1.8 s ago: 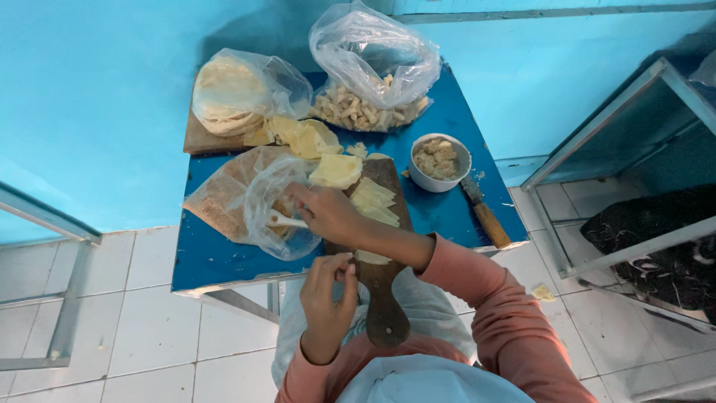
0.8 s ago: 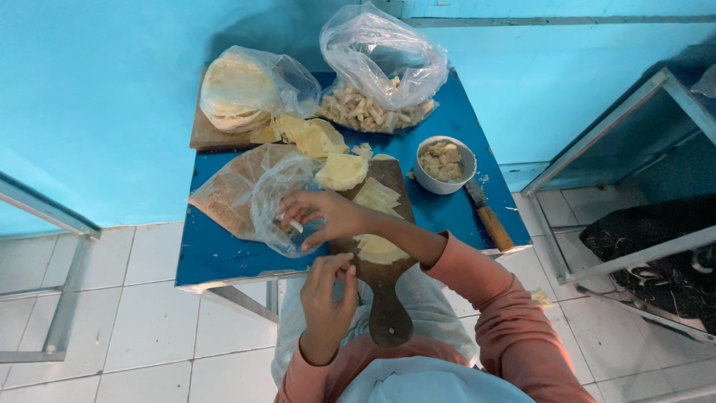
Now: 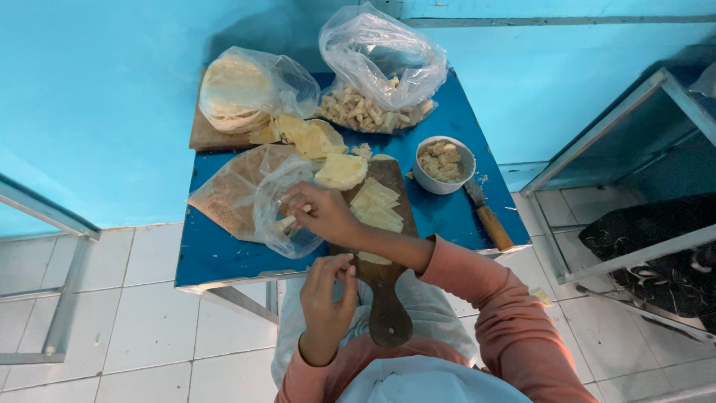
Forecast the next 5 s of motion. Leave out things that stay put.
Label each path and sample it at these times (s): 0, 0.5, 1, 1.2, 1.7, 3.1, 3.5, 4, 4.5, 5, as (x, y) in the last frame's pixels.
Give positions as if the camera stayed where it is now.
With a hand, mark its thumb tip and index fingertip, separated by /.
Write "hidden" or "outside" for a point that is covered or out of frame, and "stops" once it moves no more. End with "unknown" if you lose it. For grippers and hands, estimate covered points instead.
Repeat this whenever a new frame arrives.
small white plastic spoon: (293, 218) (307, 203) (403, 230) (407, 241) (398, 251) (321, 219) stops
thin yellow pastry wrapper: (375, 256) (375, 256) (375, 256) (375, 256) (388, 254) (393, 254) (388, 255) (388, 254) (387, 250) (385, 247)
left hand: (351, 268)/(348, 257) (352, 268)/(349, 257) (369, 262)/(358, 252) (370, 259)/(364, 256) (367, 251)/(360, 245) (381, 260)/(383, 250) (380, 258)/(379, 247) (381, 262)/(380, 254) (380, 259)/(380, 250) (376, 252)/(376, 245)
right hand: (294, 209)/(288, 196) (327, 190)/(326, 180) (431, 222)/(434, 214) (435, 240)/(439, 231) (424, 270)/(425, 268) (406, 248)/(410, 228) (391, 257)/(404, 234) (394, 271)/(397, 239) (391, 263)/(391, 235) (392, 254)/(387, 229)

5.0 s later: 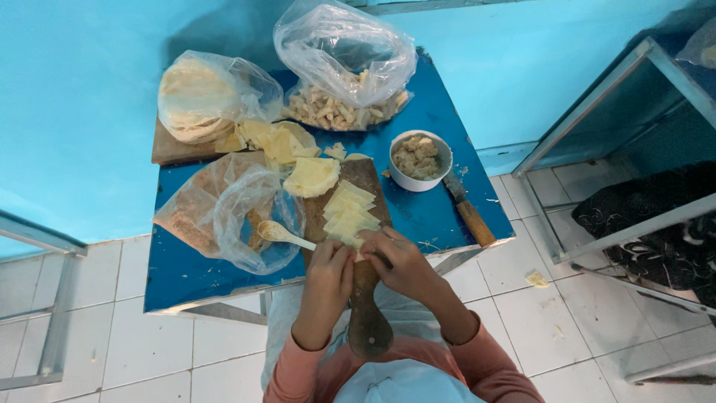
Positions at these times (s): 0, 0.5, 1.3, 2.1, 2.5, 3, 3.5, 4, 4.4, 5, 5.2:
small white plastic spoon: (285, 235) (285, 235) (285, 235) (285, 235) (285, 235) (272, 234) (266, 230) (261, 226) (280, 213) (381, 229) (380, 234)
thin yellow pastry wrapper: (359, 254) (357, 251) (357, 241) (359, 227) hidden hidden hidden hidden hidden hidden hidden
left hand: (351, 259)/(352, 251) (355, 259)/(355, 253) (351, 249)/(350, 243) (358, 244)/(344, 221) (333, 252)/(318, 230) (279, 268)/(264, 261) (229, 286)/(216, 280) (231, 285)/(218, 280) (240, 286)/(232, 281) (345, 255)/(337, 251) (347, 254)/(339, 252)
right hand: (369, 259)/(360, 235) (366, 259)/(356, 238) (361, 246)/(354, 226) (370, 231)/(376, 197) (380, 206)/(376, 168) (305, 230)/(297, 205) (285, 217)/(263, 199) (285, 212)/(270, 194) (308, 194)/(305, 181) (411, 223)/(415, 212) (411, 228)/(414, 217)

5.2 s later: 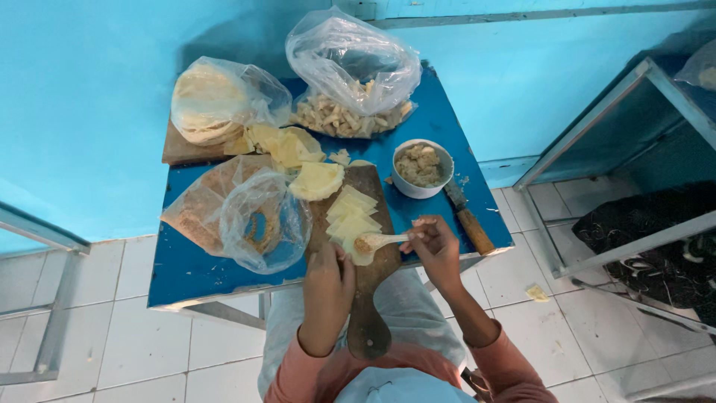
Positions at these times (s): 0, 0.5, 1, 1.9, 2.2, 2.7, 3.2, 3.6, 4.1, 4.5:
small white plastic spoon: (381, 240) (366, 256) (366, 254) (366, 251) (326, 218) (288, 235) stops
thin yellow pastry wrapper: (359, 252) (351, 266) (353, 265) (350, 266) (350, 265) (351, 265) (353, 269) (349, 268) (349, 266) (353, 271)
left hand: (348, 257)/(341, 255) (335, 269)/(329, 259) (335, 263)/(329, 257) (333, 268)/(328, 257) (339, 273)/(331, 255) (340, 271)/(335, 254) (346, 274)/(345, 262) stops
right hand: (411, 235)/(416, 224) (399, 254)/(403, 245) (402, 258)/(405, 251) (402, 251)/(406, 246) (355, 215)/(357, 199) (368, 263)/(372, 228) (362, 265)/(369, 231) (359, 271)/(363, 245) (356, 276)/(354, 250) (364, 283)/(361, 250)

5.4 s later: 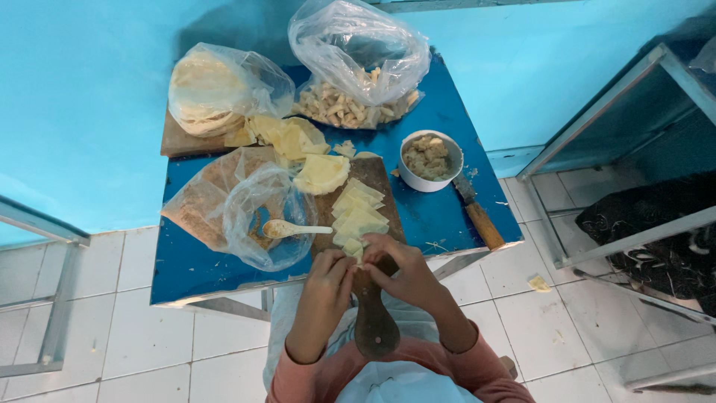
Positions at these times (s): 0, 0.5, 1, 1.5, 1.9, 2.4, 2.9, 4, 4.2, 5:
thin yellow pastry wrapper: (359, 261) (358, 259) (353, 260) (350, 251) (349, 248) (344, 238) (356, 242) hidden hidden hidden
left hand: (353, 273)/(353, 261) (350, 263)/(347, 257) (351, 268)/(348, 259) (344, 255)/(344, 249) (342, 255)/(342, 247) (332, 243)/(333, 228) (350, 248)/(335, 227) (314, 268)/(301, 252) (312, 269)/(299, 254) (258, 276)/(246, 269)
right hand: (367, 270)/(363, 238) (364, 262)/(359, 236) (361, 263)/(354, 236) (361, 254)/(354, 239) (358, 251)/(353, 235) (354, 239)/(346, 212) (362, 243)/(356, 202) (377, 177)/(368, 151) (381, 174)/(365, 149) (309, 226)/(295, 207)

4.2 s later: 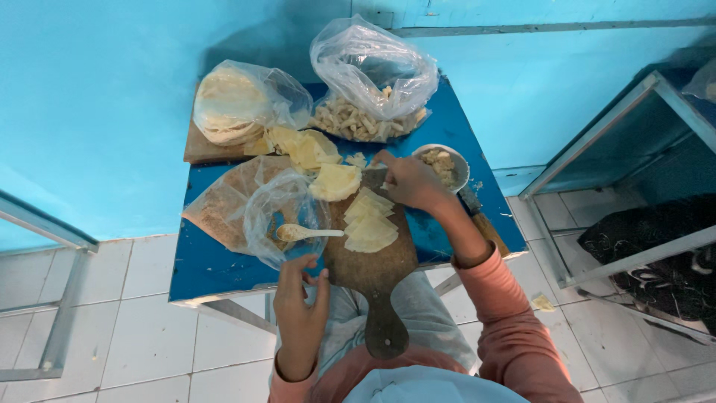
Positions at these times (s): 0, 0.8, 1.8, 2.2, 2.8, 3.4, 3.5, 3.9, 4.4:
small white plastic spoon: (307, 233) (304, 230) (293, 217) (294, 225) (385, 218) (384, 240) (384, 239) (301, 222) (288, 234)
left hand: (325, 272)/(314, 257) (275, 277)/(264, 269) (273, 271)/(267, 269) (277, 271)/(269, 270) (355, 260)/(345, 245) (356, 242)/(351, 239) (356, 241)/(352, 237) (358, 243)/(353, 227) (366, 243)/(368, 236)
right hand: (391, 185)/(377, 161) (322, 232)/(310, 214) (304, 211)/(302, 195) (309, 212)/(310, 199) (412, 213)/(423, 200) (414, 259)/(418, 262) (414, 258)/(418, 260) (349, 218)/(350, 196) (390, 239)/(403, 210)

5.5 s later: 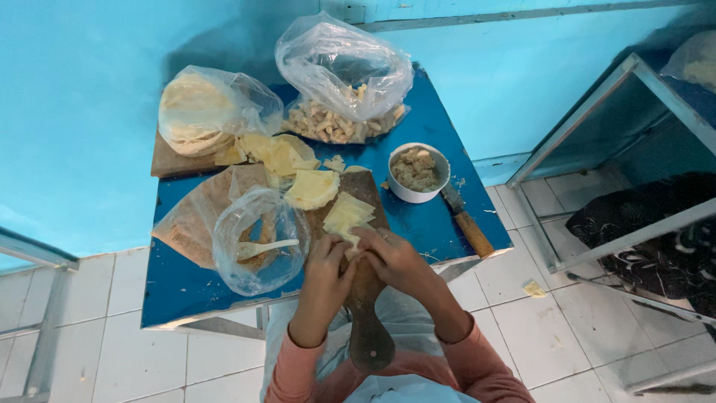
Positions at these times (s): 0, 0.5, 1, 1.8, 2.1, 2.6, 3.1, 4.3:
thin yellow pastry wrapper: (352, 246) (354, 244) (350, 243) (349, 237) (350, 231) (345, 221) (350, 215) hidden
left hand: (352, 259)/(349, 246) (345, 248)/(347, 242) (345, 249)/(345, 242) (343, 244)/(342, 233) (343, 239)/(342, 232) (339, 231)/(339, 224) (345, 232)/(330, 206) (228, 292)/(214, 279)
right hand: (365, 255)/(355, 229) (359, 246)/(353, 221) (357, 247)/(348, 220) (356, 239)/(344, 213) (355, 236)/(344, 210) (349, 228)/(340, 202) (358, 219)/(367, 177) (293, 249)/(283, 231)

